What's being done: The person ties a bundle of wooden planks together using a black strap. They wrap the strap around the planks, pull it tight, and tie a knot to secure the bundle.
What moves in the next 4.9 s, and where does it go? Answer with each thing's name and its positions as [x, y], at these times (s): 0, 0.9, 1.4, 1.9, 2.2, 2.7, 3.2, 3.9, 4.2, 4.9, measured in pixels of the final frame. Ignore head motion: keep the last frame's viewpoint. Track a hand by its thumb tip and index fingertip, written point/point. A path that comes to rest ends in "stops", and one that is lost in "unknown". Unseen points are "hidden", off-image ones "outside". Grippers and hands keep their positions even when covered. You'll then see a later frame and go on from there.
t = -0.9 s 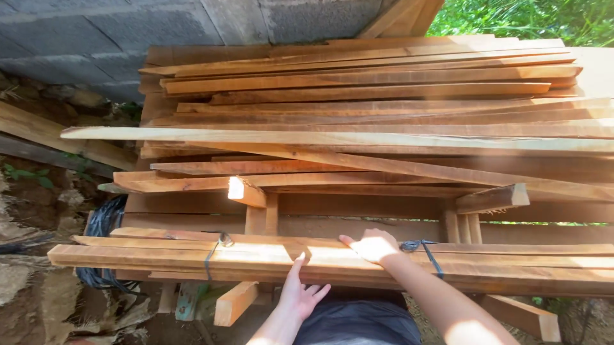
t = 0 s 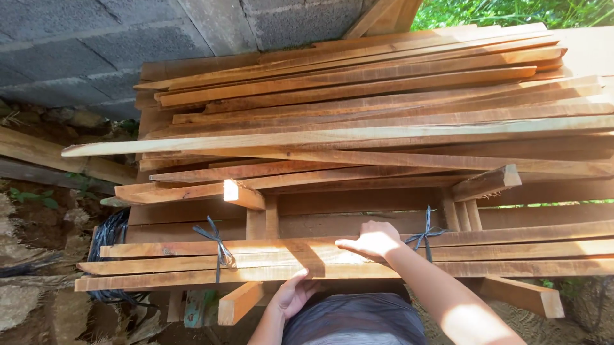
bundle of wooden planks tied with black straps: [328, 259] [324, 261] [322, 256] [321, 261] [320, 259] [326, 260] [324, 262] [333, 261] [356, 265] [496, 288]
left hand: [305, 273]/[312, 269] [337, 293]/[339, 302] [379, 280]/[385, 238] [375, 283]/[383, 245] [380, 281]/[384, 241] [314, 276]/[320, 297] [296, 261]/[308, 262] [300, 270]/[296, 262] [320, 271]/[329, 258] [459, 285]/[462, 262]
right hand: [336, 245]/[371, 249] [400, 251]/[390, 255] [470, 281]/[443, 277] [467, 272]/[434, 271] [475, 272]/[444, 263] [423, 292]/[425, 280] [405, 267]/[409, 237] [418, 260]/[419, 241] [471, 267]/[465, 238] outside

